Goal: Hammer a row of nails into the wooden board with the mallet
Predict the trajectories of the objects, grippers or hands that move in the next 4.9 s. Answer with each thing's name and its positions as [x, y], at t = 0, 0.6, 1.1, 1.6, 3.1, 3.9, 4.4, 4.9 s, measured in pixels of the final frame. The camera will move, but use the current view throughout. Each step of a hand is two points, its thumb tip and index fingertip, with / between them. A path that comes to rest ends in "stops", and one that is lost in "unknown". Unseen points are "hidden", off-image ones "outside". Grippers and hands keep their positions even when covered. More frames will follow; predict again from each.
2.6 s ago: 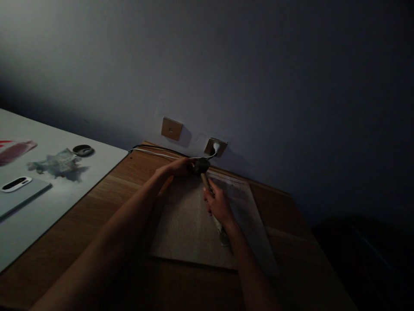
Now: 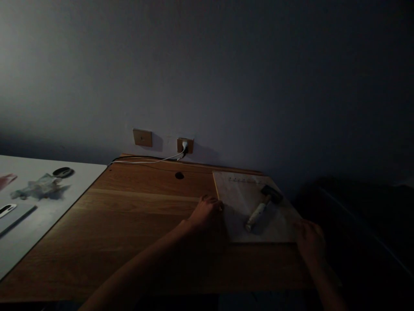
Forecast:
square wooden board: [257, 206] [236, 204] [189, 207] stops
set of small metal nails: [244, 181] [244, 181] [244, 181] [193, 177] [188, 176] [184, 176] stops
left hand: [220, 211]/[223, 210] [209, 220]/[212, 211] [146, 218]/[153, 213] [169, 177]/[174, 176] [180, 178]/[181, 178] [177, 176]/[179, 176] [176, 183]/[181, 179] [178, 186]/[182, 178]
right hand: [295, 223]/[293, 220] [281, 220]/[286, 218] [241, 216]/[240, 218] [210, 180]/[209, 178] [196, 177]/[191, 178] [191, 178]/[183, 179] [190, 179]/[184, 181] [189, 173]/[185, 173]

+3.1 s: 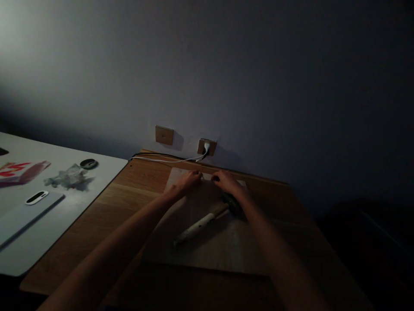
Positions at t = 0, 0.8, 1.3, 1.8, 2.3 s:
set of small metal nails: [207, 180] [202, 180] [202, 181] [204, 182] [201, 187]
left hand: [199, 181]/[200, 181] [196, 179]/[198, 179] [195, 186]/[200, 183] [197, 191]/[201, 182] [192, 204]/[198, 196]
right hand: [216, 183]/[210, 182] [210, 183]/[202, 183] [210, 184]/[202, 185] [210, 177]/[205, 176] [209, 183]/[201, 179]

